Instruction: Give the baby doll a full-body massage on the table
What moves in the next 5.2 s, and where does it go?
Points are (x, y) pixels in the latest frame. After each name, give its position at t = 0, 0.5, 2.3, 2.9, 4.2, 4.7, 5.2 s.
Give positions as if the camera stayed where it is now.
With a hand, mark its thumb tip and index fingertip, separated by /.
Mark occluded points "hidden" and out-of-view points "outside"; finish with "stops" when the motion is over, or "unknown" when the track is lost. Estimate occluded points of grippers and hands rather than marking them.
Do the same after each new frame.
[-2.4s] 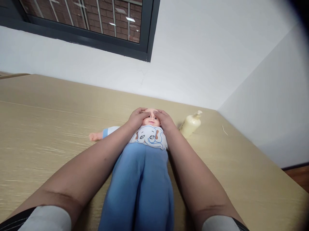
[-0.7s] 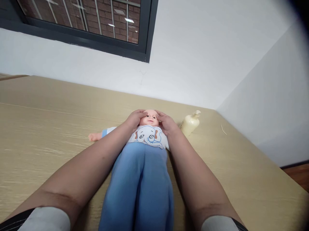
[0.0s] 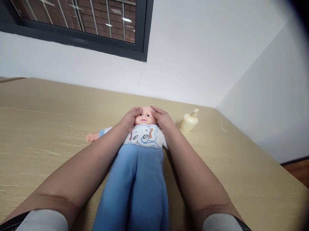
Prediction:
right hand: (151, 111)/(150, 107) (149, 110)/(148, 105) (150, 113)/(149, 109) (149, 114)/(149, 111) stops

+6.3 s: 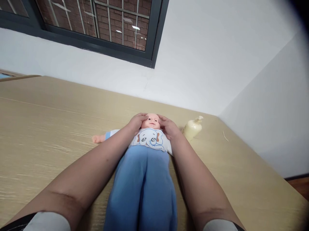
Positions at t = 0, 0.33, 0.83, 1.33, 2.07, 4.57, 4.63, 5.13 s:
left hand: (150, 118)/(150, 116) (152, 117)/(149, 116) (152, 117)/(149, 116) (152, 117)/(149, 116) (150, 117)/(150, 116) (151, 123)/(152, 115) (151, 122)/(152, 114) (153, 124)/(150, 112)
right hand: (157, 121)/(156, 115) (156, 118)/(155, 116) (156, 118)/(155, 116) (156, 119)/(156, 117) (157, 120)/(155, 116) (156, 120)/(154, 115) (157, 119)/(154, 114) (152, 125)/(156, 113)

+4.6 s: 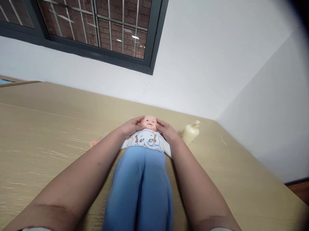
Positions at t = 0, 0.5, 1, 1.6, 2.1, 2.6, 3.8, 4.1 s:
right hand: (155, 124)/(152, 119) (150, 130)/(154, 118) (155, 127)/(155, 119) (151, 130)/(155, 118) (155, 125)/(155, 118) (150, 130)/(155, 117) (150, 129)/(154, 116) (153, 127)/(154, 117)

